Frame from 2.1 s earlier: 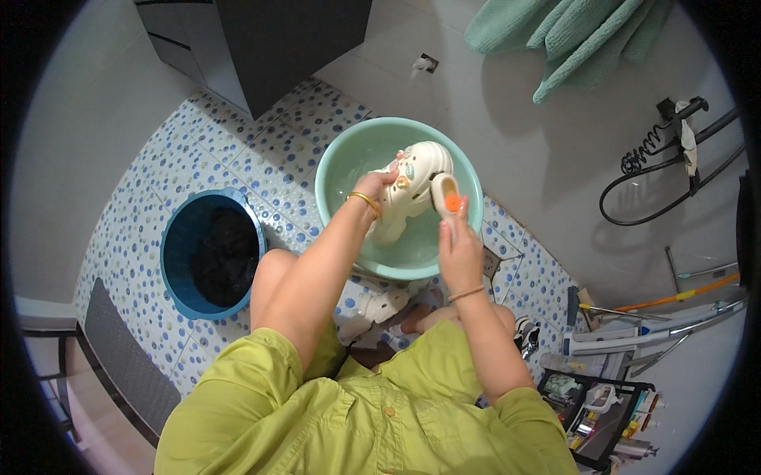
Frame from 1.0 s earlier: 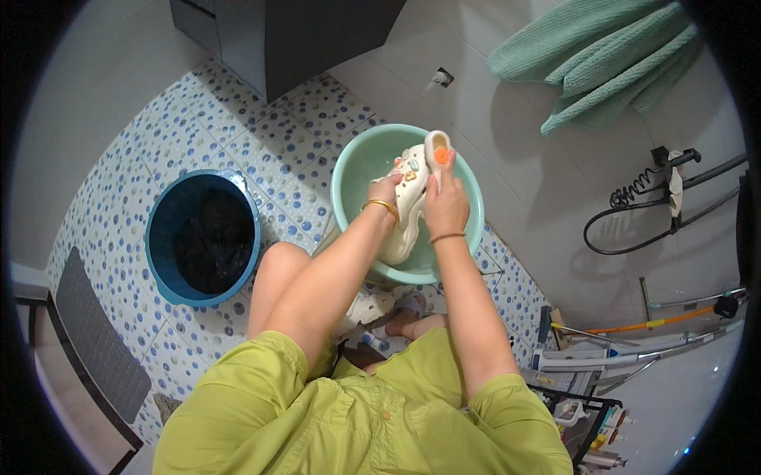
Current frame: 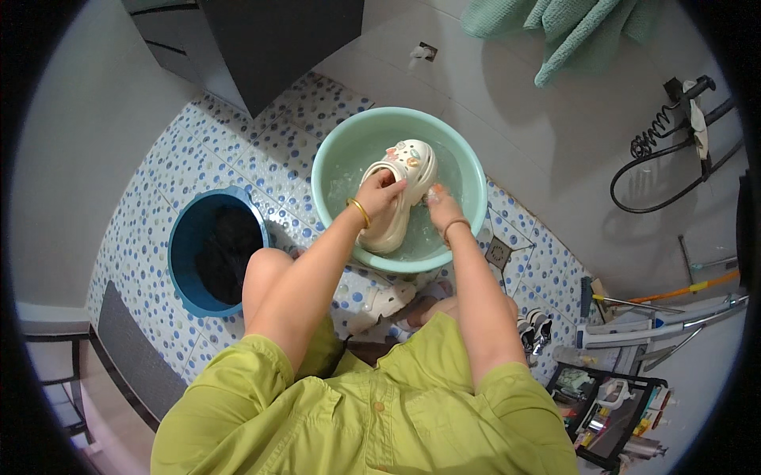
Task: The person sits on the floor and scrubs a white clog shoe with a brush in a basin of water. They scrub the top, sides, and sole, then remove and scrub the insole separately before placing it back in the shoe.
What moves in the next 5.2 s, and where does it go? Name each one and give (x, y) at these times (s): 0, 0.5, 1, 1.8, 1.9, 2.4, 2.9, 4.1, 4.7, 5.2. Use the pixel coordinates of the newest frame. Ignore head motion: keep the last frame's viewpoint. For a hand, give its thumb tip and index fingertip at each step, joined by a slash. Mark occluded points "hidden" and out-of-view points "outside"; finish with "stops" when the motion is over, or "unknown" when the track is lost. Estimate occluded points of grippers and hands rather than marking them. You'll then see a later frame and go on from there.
white clog shoe: (401, 190) (392, 179) (395, 193) (399, 183) (396, 170) (414, 191) (434, 178) (390, 174) (390, 179) (381, 176)
white and orange scrub brush: (435, 192) (400, 193) (396, 176) (419, 181) (418, 177) (447, 177) (446, 225) (439, 177) (429, 185) (416, 161)
left hand: (402, 181)/(403, 178) (373, 168)/(373, 181) (380, 172)/(375, 189) (385, 170)/(390, 191) (390, 174)/(395, 188) (411, 167)/(421, 179) (429, 207)/(435, 164) (409, 192)/(382, 125) (412, 199)/(387, 132) (399, 188)/(370, 125)
right hand: (434, 200)/(443, 186) (403, 216)/(412, 182) (402, 193)/(407, 164) (421, 203)/(429, 173) (417, 197)/(430, 167) (455, 177)/(447, 161) (474, 171)/(441, 167) (447, 193)/(460, 159) (437, 208)/(448, 168) (408, 188)/(431, 152)

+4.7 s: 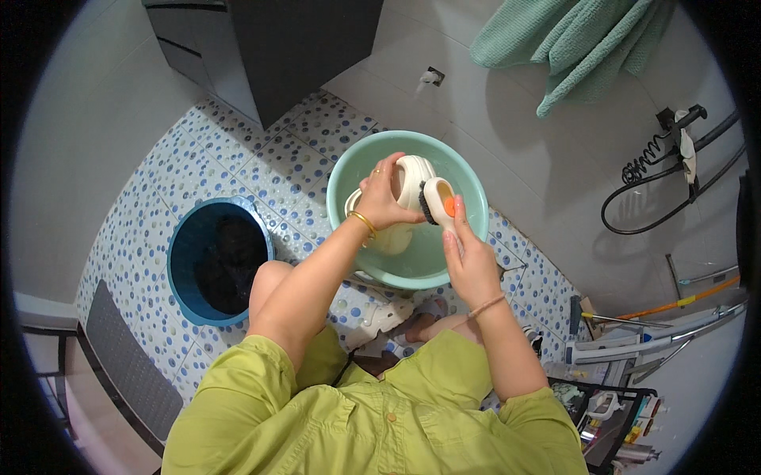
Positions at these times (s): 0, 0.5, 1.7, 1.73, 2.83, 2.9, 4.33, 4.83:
white and orange scrub brush: (444, 208) (431, 185) (437, 227) (430, 221) (442, 185) (445, 194) (459, 189) (456, 217)
left hand: (423, 219)/(403, 155) (411, 209)/(385, 147) (415, 238)/(409, 179) (417, 240)/(411, 182) (417, 239)/(413, 185) (420, 240)/(411, 182) (390, 247)/(371, 186) (389, 243)/(367, 196)
right hand: (451, 229)/(462, 193) (422, 209)/(446, 177) (449, 243)/(457, 208) (443, 241)/(451, 206) (444, 200)/(453, 183) (444, 206)/(454, 189) (454, 201)/(468, 184) (459, 229)/(468, 210)

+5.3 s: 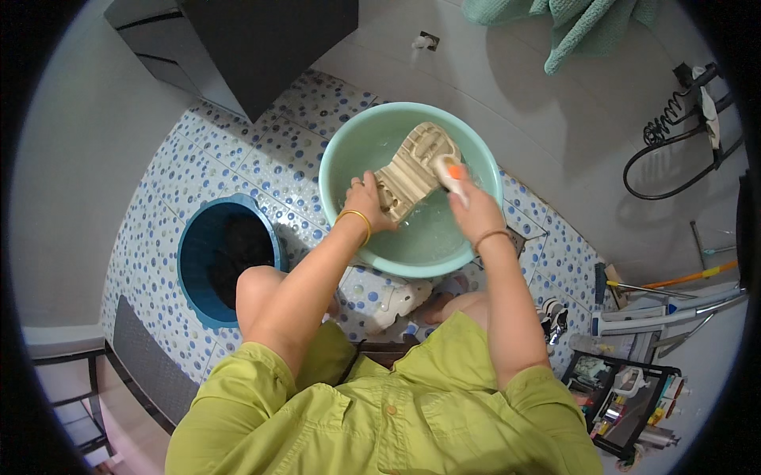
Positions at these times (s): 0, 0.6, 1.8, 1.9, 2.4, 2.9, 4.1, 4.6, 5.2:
white clog shoe: (413, 171) (410, 167) (415, 188) (406, 191) (407, 187) (402, 186) (412, 181) (422, 169) (418, 171)
white and orange scrub brush: (453, 176) (422, 173) (430, 169) (425, 170) (478, 168) (437, 164) (434, 177) (416, 191) (444, 175)
left hand: (394, 229)/(370, 178) (400, 228)/(370, 184) (397, 202)/(388, 159) (390, 203)/(380, 165) (393, 201)/(369, 184) (398, 200)/(373, 186) (389, 192)/(380, 170) (393, 190)/(380, 167) (405, 196)/(387, 162)
right hand: (452, 200)/(459, 172) (428, 188)/(435, 161) (435, 198)/(452, 169) (427, 199)/(445, 171) (456, 182)/(473, 179) (446, 179)/(459, 153) (436, 196)/(445, 164) (427, 207)/(432, 174) (426, 205)/(464, 160)

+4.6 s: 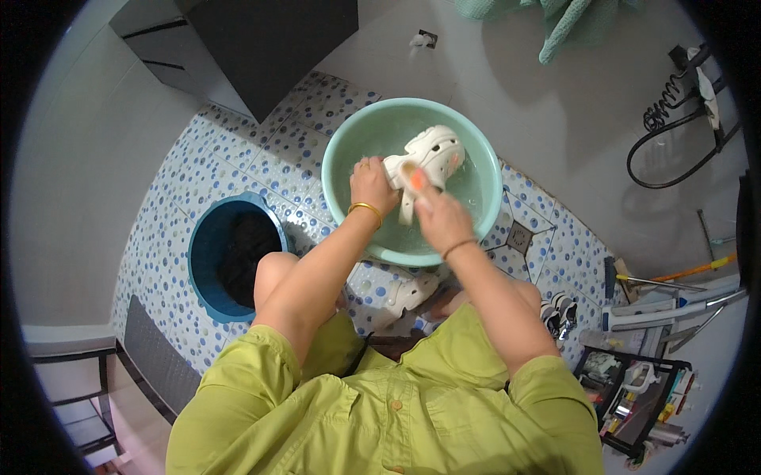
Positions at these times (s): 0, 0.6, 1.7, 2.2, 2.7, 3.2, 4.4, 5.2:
white clog shoe: (421, 162) (417, 164) (423, 175) (414, 173) (414, 194) (428, 171) (415, 177) (423, 180)
white and orange scrub brush: (415, 182) (441, 165) (467, 154) (441, 164) (448, 160) (418, 178) (465, 152) (481, 147)
left hand: (394, 183)/(380, 161) (405, 188)/(387, 156) (405, 203)/(386, 170) (397, 204)/(382, 168) (393, 211)/(387, 176) (399, 206)/(387, 168) (392, 205)/(379, 178) (435, 194)/(402, 159)
right hand: (426, 197)/(430, 165) (424, 195)/(460, 150) (462, 170)/(473, 145) (444, 181)/(454, 152) (446, 182)/(451, 159) (429, 197)/(433, 168) (458, 169)/(471, 150) (465, 156)/(484, 140)

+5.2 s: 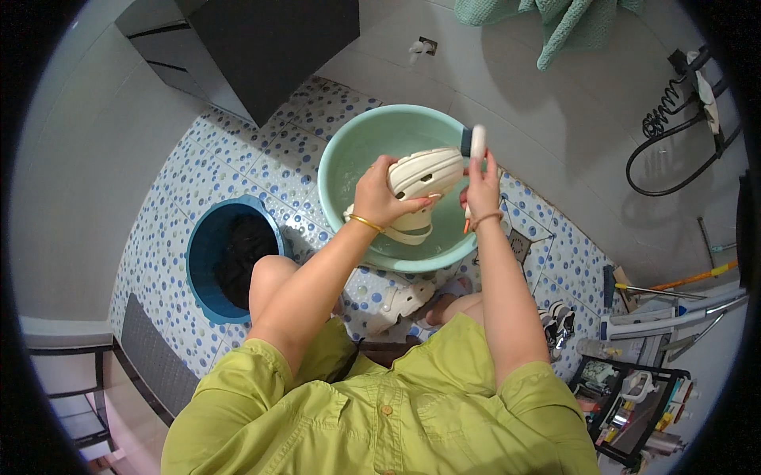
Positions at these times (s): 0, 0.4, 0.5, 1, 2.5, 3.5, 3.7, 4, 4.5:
white clog shoe: (416, 186) (409, 184) (411, 178) (412, 190) (407, 193) (408, 197) (410, 197) (391, 173) (398, 171)
white and orange scrub brush: (476, 154) (457, 158) (465, 144) (455, 151) (448, 156) (468, 160) (452, 178) (433, 145) (414, 154)
left hand: (428, 200)/(396, 165) (419, 194)/(393, 157) (418, 190)/(394, 154) (425, 196)/(405, 167) (404, 200)/(388, 154) (403, 207)/(401, 160) (406, 205)/(399, 157) (393, 182)/(360, 149) (402, 190)/(368, 162)
right hand: (460, 163)/(480, 147) (454, 168)/(466, 152) (459, 162)/(473, 139) (457, 170)/(471, 140) (445, 161)/(444, 158) (465, 176)/(474, 153) (451, 187)/(455, 172) (433, 163)/(445, 140) (406, 182)/(415, 150)

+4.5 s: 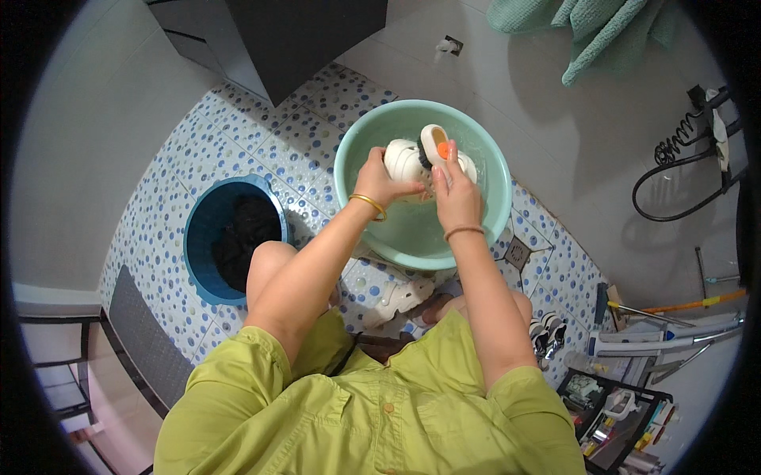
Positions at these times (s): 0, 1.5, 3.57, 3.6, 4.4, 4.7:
white and orange scrub brush: (438, 151) (489, 166) (465, 176) (465, 176) (457, 192) (438, 179)
left hand: (419, 186)/(387, 153) (397, 204)/(380, 159) (414, 211)/(380, 165) (419, 208)/(383, 161) (430, 195)/(397, 164) (428, 199)/(396, 164)
right hand: (426, 178)/(438, 148) (479, 182)/(501, 166) (447, 192)/(481, 168) (446, 193)/(480, 169) (459, 195)/(468, 178) (452, 192)/(458, 162)

